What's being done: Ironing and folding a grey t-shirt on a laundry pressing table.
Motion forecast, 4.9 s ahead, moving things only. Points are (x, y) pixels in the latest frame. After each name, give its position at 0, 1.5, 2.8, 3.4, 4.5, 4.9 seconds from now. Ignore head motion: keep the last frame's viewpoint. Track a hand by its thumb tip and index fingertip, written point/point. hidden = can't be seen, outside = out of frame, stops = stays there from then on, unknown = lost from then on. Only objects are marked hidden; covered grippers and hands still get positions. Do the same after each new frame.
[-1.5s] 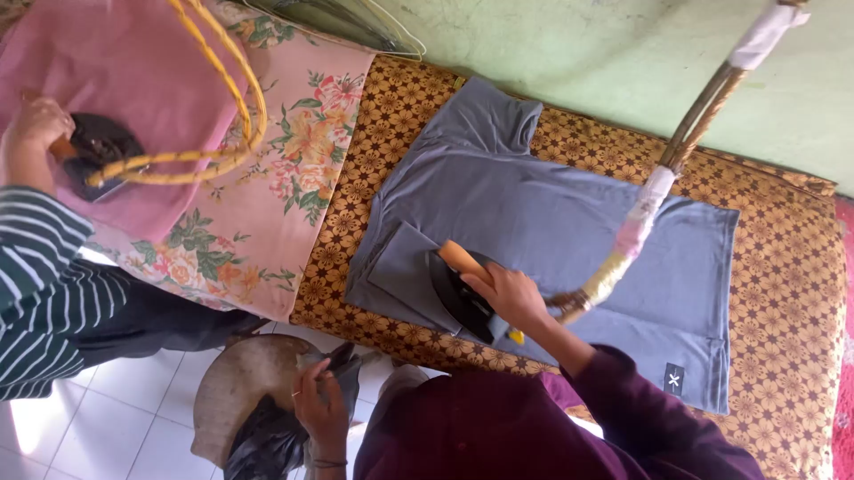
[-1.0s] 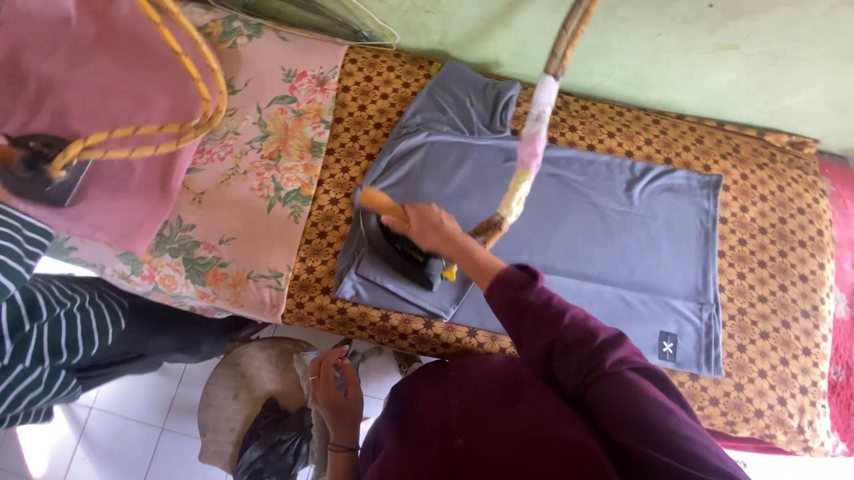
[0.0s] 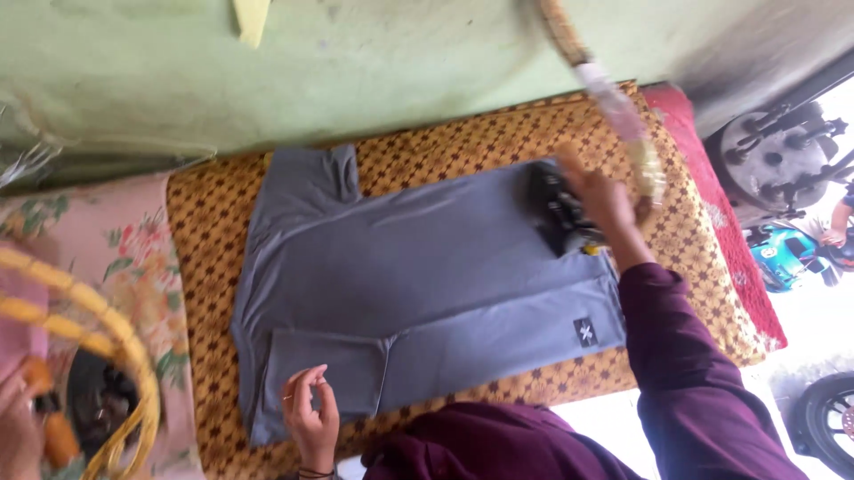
black steam iron with wooden handle: (567, 208) (613, 167) (550, 163) (484, 179) (276, 246) (271, 284)
left hand: (318, 380)/(322, 369) (326, 196)/(323, 190) (373, 182)/(375, 178) (357, 190)/(353, 187) (237, 285)/(229, 303) (229, 310)/(223, 316)
right hand: (590, 192)/(584, 177) (597, 151)/(614, 117) (583, 141)/(544, 139) (472, 185)/(494, 176) (237, 247)/(246, 222) (228, 283)/(245, 257)

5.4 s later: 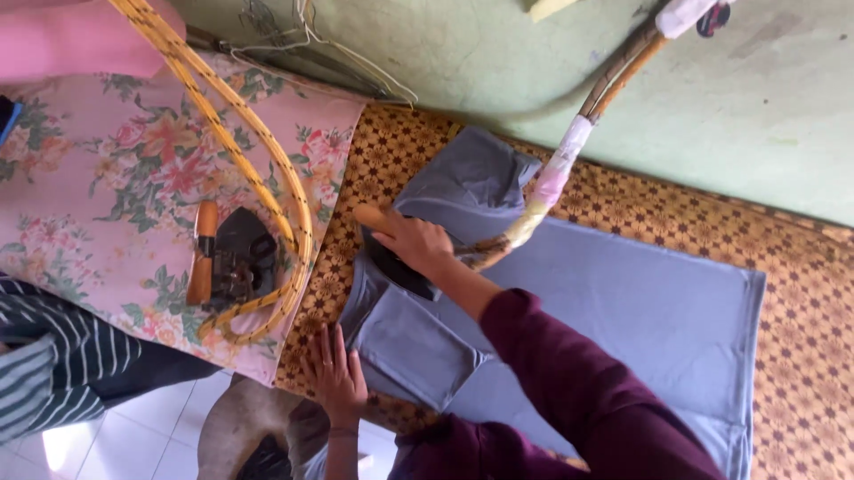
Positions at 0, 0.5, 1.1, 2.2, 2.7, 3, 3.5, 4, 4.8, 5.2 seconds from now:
black steam iron with wooden handle: (404, 255) (445, 299) (468, 278) (605, 235) (553, 323) (532, 329) (716, 378) (685, 294) (555, 240) (672, 265)
left hand: (354, 352)/(334, 325) (352, 351)/(335, 326) (354, 351)/(340, 324) (344, 350)/(329, 326) (342, 351)/(328, 325) (343, 351)/(330, 326) (344, 349)/(329, 324) (339, 345)/(324, 326) (334, 345)/(321, 327) (335, 314)/(336, 308)
right hand: (374, 235)/(392, 219) (422, 288)/(444, 267) (450, 255)/(467, 242) (613, 194)/(632, 209) (531, 336)/(534, 320) (520, 341)/(534, 326) (732, 388)/(743, 383) (718, 273)/(729, 279) (560, 228)/(566, 225) (706, 246)/(705, 251)

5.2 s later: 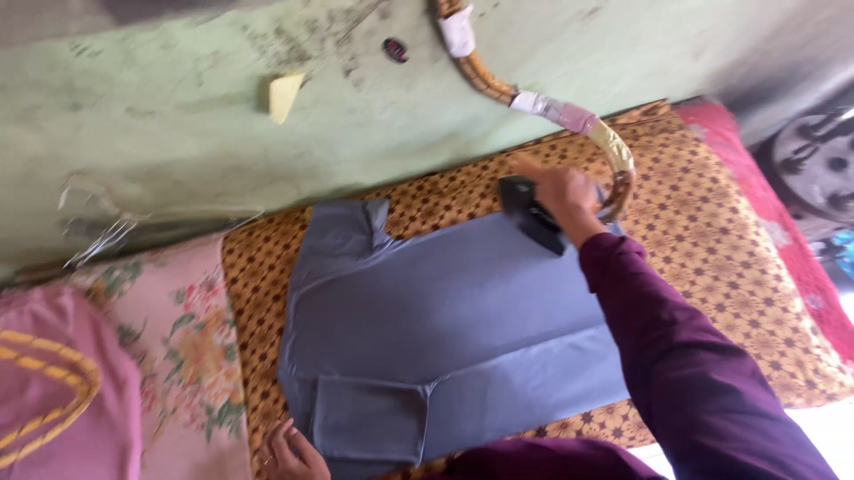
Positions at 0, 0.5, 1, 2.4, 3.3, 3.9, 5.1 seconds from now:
black steam iron with wooden handle: (540, 209) (622, 197) (640, 170) (640, 170) (640, 170) (640, 170) (630, 158)
grey t-shirt: (454, 327) (454, 327) (454, 327) (476, 344) (459, 352) (467, 349) (467, 349)
left hand: (290, 428)/(290, 422) (315, 330)/(291, 319) (307, 256)/(302, 268) (320, 350)/(315, 354) (325, 387)/(317, 379) (338, 331)/(309, 312) (486, 348)/(457, 322)
right hand: (547, 183)/(552, 185) (621, 162)/(638, 169) (581, 182)/(571, 160) (417, 308)/(429, 305) (394, 330)/(398, 314) (375, 359)/(377, 311) (612, 145)/(616, 105)

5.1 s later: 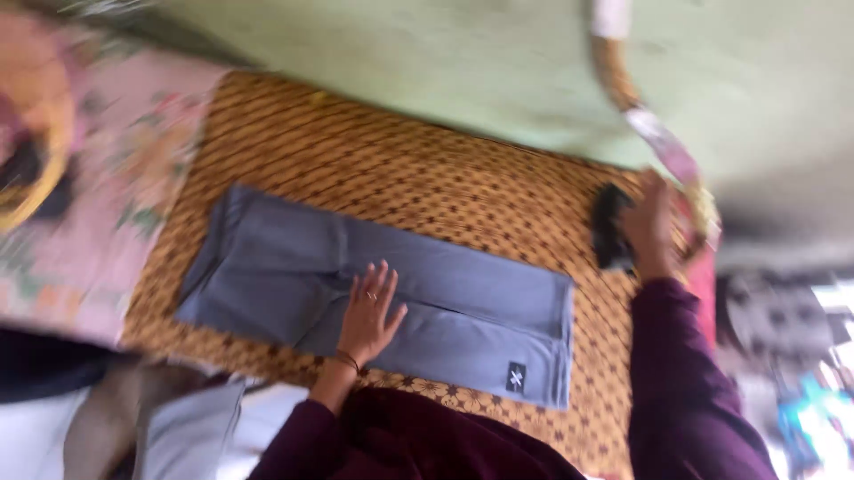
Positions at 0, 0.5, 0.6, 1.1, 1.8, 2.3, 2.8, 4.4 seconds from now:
black steam iron with wooden handle: (630, 227) (610, 227) (581, 226) (302, 247) (290, 250) (279, 271) (280, 247) (288, 196)
left hand: (405, 306)/(393, 269) (303, 277)/(272, 252) (292, 277)/(262, 254) (169, 380)/(143, 367) (207, 435)/(185, 422) (210, 432)/(187, 420) (223, 427)/(199, 414) outside
right hand: (623, 205)/(648, 171) (609, 201)/(622, 210) (579, 190)/(588, 196) (273, 236)/(292, 226) (254, 227)/(296, 224) (245, 242)/(280, 245) (253, 214)/(276, 217) (262, 158)/(288, 164)

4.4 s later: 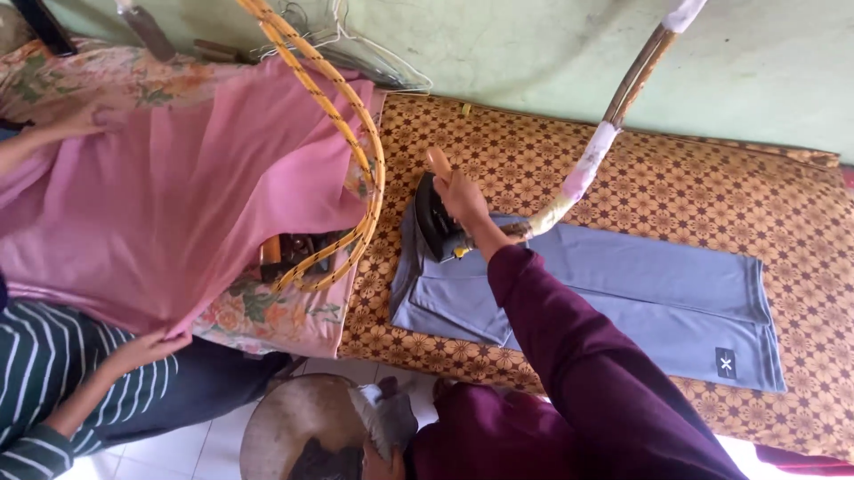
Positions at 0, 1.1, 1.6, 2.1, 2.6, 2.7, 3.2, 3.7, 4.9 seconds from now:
black steam iron with wooden handle: (442, 213) (568, 284) (732, 321) (804, 259) (802, 252) stops
grey t-shirt: (587, 296) (587, 296) (587, 296) (587, 296) (587, 296) (588, 297) (516, 284) (459, 266) (471, 282)
left hand: (174, 322)/(188, 314) (379, 454)/(364, 447) (434, 397)/(411, 384) (635, 324)/(616, 290) (646, 340)/(627, 298) (646, 344)/(627, 300) (451, 250)/(468, 231) (384, 201)/(419, 189) (535, 231)/(531, 217)
right hand: (435, 179)/(451, 183) (572, 254)/(589, 259) (765, 288)/(780, 302) (838, 232)/outside (724, 319)/(758, 318) (723, 318)/(745, 319) (594, 266)/(589, 255) (499, 292)/(516, 262) (544, 364)/(550, 363)

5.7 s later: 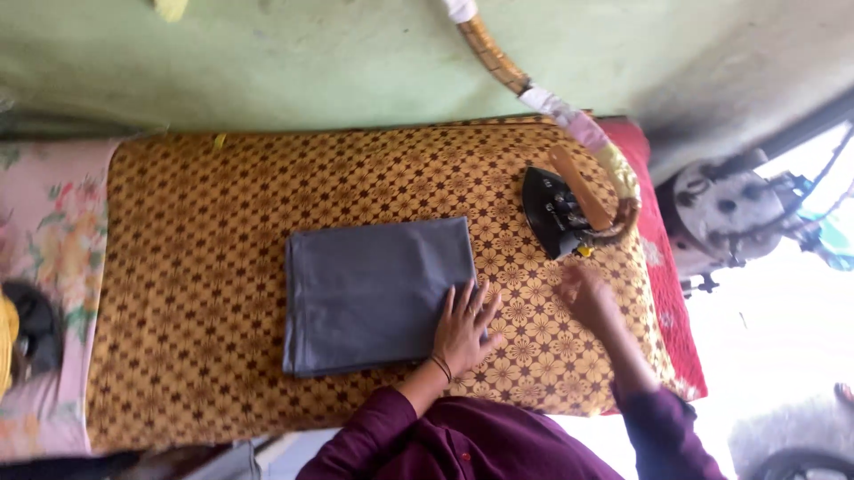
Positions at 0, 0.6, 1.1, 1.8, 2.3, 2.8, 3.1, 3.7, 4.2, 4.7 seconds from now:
black steam iron with wooden handle: (560, 209) (546, 206) (410, 304) (424, 341) (341, 242) (455, 246) (472, 216) (558, 249) (552, 241) (552, 241)
grey t-shirt: (380, 293) (380, 293) (380, 293) (380, 293) (380, 293) (380, 293) (380, 293) (380, 293) (409, 282) (424, 142)
left hand: (498, 324)/(496, 287) (371, 373)/(335, 353) (335, 362)/(302, 340) (311, 364)/(283, 346) (314, 361)/(284, 344) (311, 366)/(281, 348) (341, 321)/(309, 295) (439, 225)/(427, 212) (456, 213)/(450, 210) (326, 121)/(331, 110)
right hand: (552, 285)/(562, 269) (539, 186)/(556, 189) (407, 295)/(410, 288) (422, 351)/(435, 336) (323, 223)/(352, 223) (455, 234)/(474, 227) (469, 185)/(489, 197) (555, 220)/(568, 213) (482, 322)/(501, 297) (496, 240)/(494, 223)

